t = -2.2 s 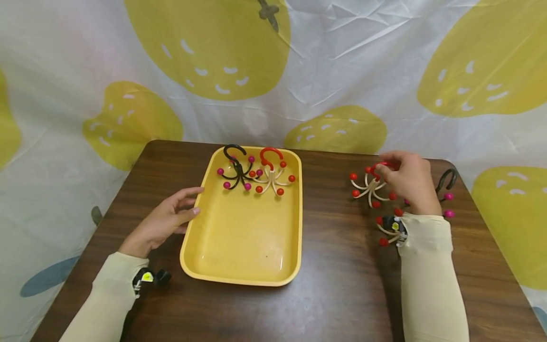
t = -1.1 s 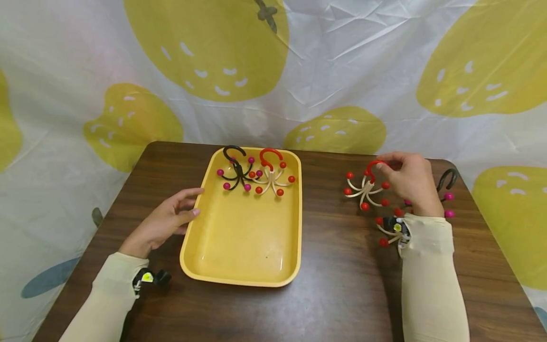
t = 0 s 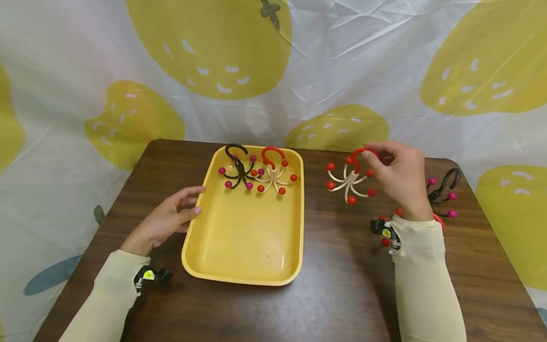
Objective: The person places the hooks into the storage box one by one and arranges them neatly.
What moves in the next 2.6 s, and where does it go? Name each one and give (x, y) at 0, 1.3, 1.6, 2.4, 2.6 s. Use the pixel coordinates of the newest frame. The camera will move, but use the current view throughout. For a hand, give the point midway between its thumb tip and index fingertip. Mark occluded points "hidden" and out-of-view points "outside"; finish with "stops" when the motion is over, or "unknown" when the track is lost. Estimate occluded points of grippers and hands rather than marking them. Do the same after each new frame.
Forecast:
cream multi-prong hook with red top and balls: (351, 178) (305, 186) (294, 185) (281, 188) (276, 188)
right hand: (361, 149) (309, 158) (300, 157) (284, 160) (277, 161)

